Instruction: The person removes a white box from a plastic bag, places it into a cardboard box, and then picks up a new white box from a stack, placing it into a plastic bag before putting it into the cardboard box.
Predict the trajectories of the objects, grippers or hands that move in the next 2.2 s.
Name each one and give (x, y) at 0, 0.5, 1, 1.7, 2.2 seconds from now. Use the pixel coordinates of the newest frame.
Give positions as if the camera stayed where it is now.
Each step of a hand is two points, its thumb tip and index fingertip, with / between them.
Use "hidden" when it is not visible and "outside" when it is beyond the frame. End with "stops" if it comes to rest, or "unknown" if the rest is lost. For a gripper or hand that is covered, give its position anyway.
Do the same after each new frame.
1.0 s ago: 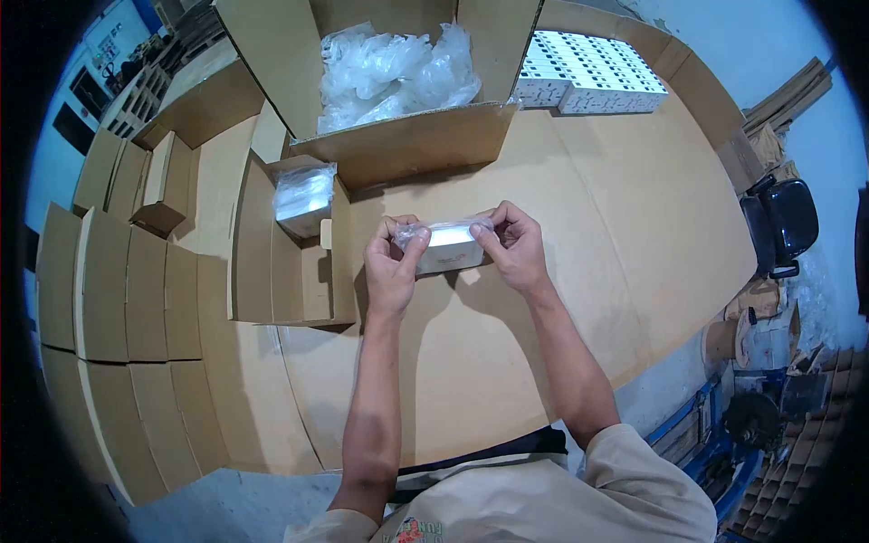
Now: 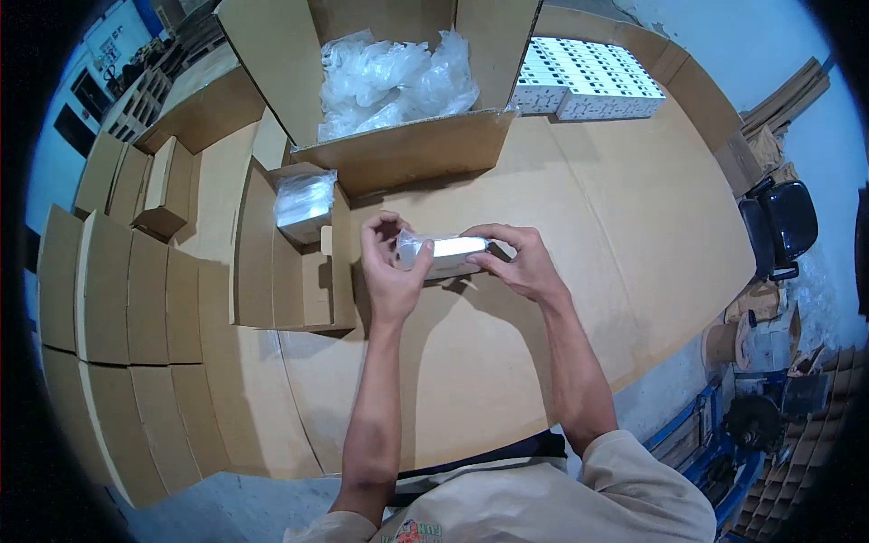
white box in a clear plastic bag: (449, 255) (450, 255) (447, 255) (346, 187) (294, 200)
left hand: (429, 239)/(402, 222) (443, 261)/(448, 244) (440, 261)/(428, 232) (420, 394)/(397, 358) (412, 389)/(395, 359)
right hand: (470, 258)/(464, 236) (474, 260)/(468, 238) (476, 258)/(467, 227) (390, 202)/(387, 174) (336, 206)/(325, 186)

